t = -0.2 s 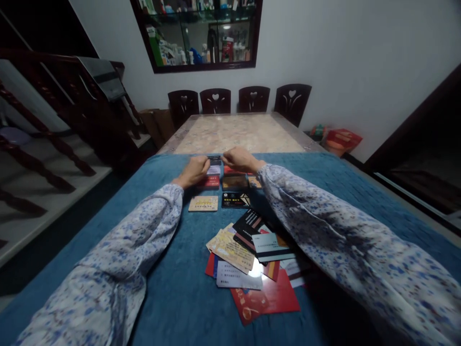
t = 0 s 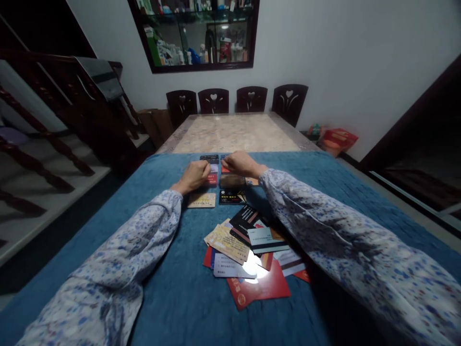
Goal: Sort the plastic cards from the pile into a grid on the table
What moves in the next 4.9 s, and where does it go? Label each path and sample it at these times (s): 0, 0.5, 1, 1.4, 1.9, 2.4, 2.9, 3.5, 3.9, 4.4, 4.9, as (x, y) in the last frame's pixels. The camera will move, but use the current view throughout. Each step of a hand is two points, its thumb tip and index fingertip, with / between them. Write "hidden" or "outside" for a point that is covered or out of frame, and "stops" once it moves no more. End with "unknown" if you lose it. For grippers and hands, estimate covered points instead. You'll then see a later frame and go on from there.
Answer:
red card with gold text: hidden hidden (323, 236) (323, 236) (319, 226) (326, 230) (327, 228) (328, 229) (329, 228) (334, 226) (334, 230)
left hand: (209, 166)/(207, 174) (222, 182)/(217, 193) (250, 197)/(245, 209) (263, 210)/(261, 219) (298, 228)/(300, 222) (305, 230)/(307, 221) (301, 232)/(300, 228) (299, 233)/(293, 232) (298, 230)/(291, 232) (295, 221)/(294, 223) (286, 221)/(302, 217)
right hand: (221, 161)/(228, 168) (234, 171)/(242, 180) (270, 190)/(271, 194) (300, 209)/(290, 205) (313, 221)/(314, 221) (311, 229)/(304, 223) (318, 235)/(311, 228) (321, 238)/(314, 235) (323, 236)/(315, 233) (328, 225)/(318, 224) (327, 223)/(313, 213)

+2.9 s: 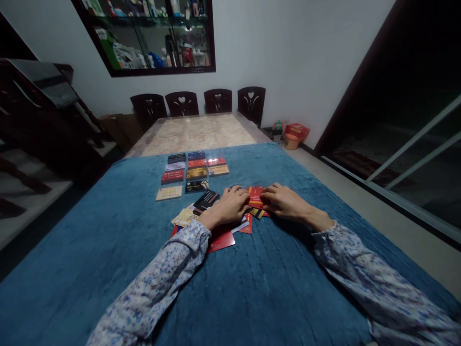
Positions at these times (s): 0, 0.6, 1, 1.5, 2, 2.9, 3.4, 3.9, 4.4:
red card with gold text: (256, 195) (254, 195) (255, 194) (255, 192) (255, 194) (254, 193) (254, 190) (248, 186) (232, 179)
left hand: (250, 206)/(251, 203) (249, 206)/(246, 208) (248, 205)/(245, 208) (245, 199)/(245, 200) (239, 199)/(250, 195) (237, 197)/(249, 187) (236, 198)/(247, 184) (234, 192)/(242, 178) (219, 187)/(226, 176)
right hand: (263, 206)/(260, 203) (263, 207)/(260, 207) (263, 205)/(261, 205) (266, 196)/(262, 197) (266, 196)/(257, 191) (262, 200)/(254, 187) (260, 197)/(256, 184) (259, 192)/(251, 176) (244, 185)/(236, 174)

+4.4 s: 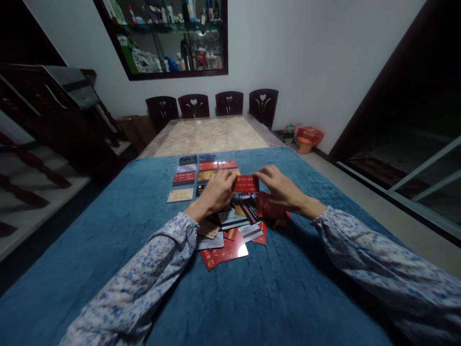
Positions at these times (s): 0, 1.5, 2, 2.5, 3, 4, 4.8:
red card with gold text: (246, 184) (205, 163) (206, 164) (207, 164) stops
left hand: (231, 191)/(238, 180) (200, 173)/(202, 168) (200, 173)/(204, 169) (201, 173)/(205, 169) (201, 173)/(205, 169) (203, 167)/(207, 165) (211, 174)/(215, 176)
right hand: (257, 191)/(249, 178) (217, 170)/(215, 166) (217, 172)/(215, 169) (216, 172)/(217, 169) (218, 170)/(217, 169) (221, 164)/(218, 163) (233, 168)/(234, 172)

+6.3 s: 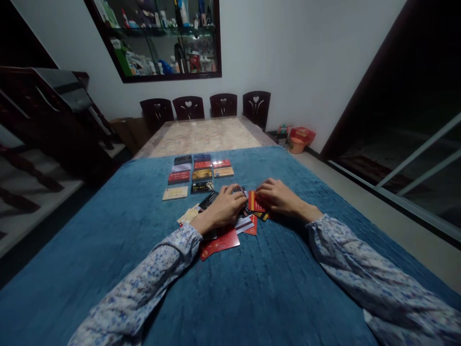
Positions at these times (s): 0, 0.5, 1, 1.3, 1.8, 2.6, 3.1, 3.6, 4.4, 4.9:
red card with gold text: (258, 202) (251, 203) (247, 206) (245, 205) (243, 206) (244, 207) (242, 203) (242, 199) (240, 196) (237, 193)
red card with yellow stripe: hidden hidden hidden hidden hidden hidden hidden hidden (260, 195) (257, 206)
left hand: (242, 206)/(248, 204) (246, 214)/(249, 207) (245, 212)/(243, 205) (247, 215)/(243, 211) (241, 216)/(236, 212) (237, 214)/(235, 217) (233, 205)/(236, 208) (228, 201)/(233, 205) (232, 201)/(235, 206) (233, 197)/(236, 194)
right hand: (258, 200)/(254, 199) (255, 202)/(248, 201) (248, 206)/(243, 200) (246, 204)/(241, 201) (248, 210)/(243, 202) (250, 214)/(246, 208) (251, 203)/(246, 203) (251, 201)/(248, 203) (252, 193)/(249, 194) (244, 191)/(237, 189)

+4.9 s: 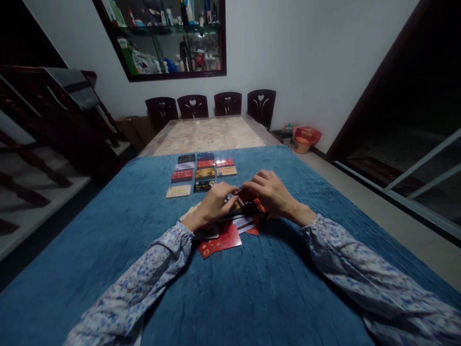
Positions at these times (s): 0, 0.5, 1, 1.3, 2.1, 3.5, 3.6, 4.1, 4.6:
red card with gold text: (240, 192) (240, 194) (241, 196) (243, 195) (241, 194) (221, 179) (218, 175) (207, 163) (205, 161)
left hand: (236, 197)/(239, 193) (233, 197)/(236, 200) (228, 200)/(236, 193) (228, 201)/(235, 193) (228, 203)/(235, 191) (212, 188)/(218, 178) (208, 184)/(214, 176) (201, 172)/(204, 167) (198, 169)/(201, 165)
right hand: (247, 191)/(240, 189) (241, 197)/(238, 193) (256, 195)/(247, 191) (254, 198)/(246, 192) (251, 199)/(246, 187) (234, 187)/(227, 175) (231, 184)/(224, 174) (219, 171)/(216, 165) (215, 168)/(214, 164)

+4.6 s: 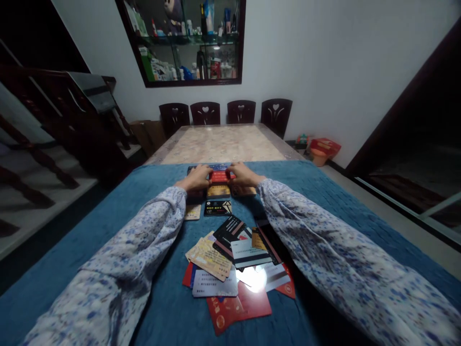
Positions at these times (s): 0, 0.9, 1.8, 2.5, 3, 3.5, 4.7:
left hand: (209, 182)/(213, 178) (210, 183)/(213, 180) (209, 182)/(212, 181) (211, 179)/(215, 178) (222, 194)/(228, 195) (246, 218)/(256, 219) (257, 242)/(257, 239)
right hand: (228, 182)/(227, 177) (228, 182)/(226, 179) (227, 182)/(226, 180) (237, 176)/(235, 179) (254, 189)/(253, 192) (269, 213)/(269, 214) (269, 258)/(262, 238)

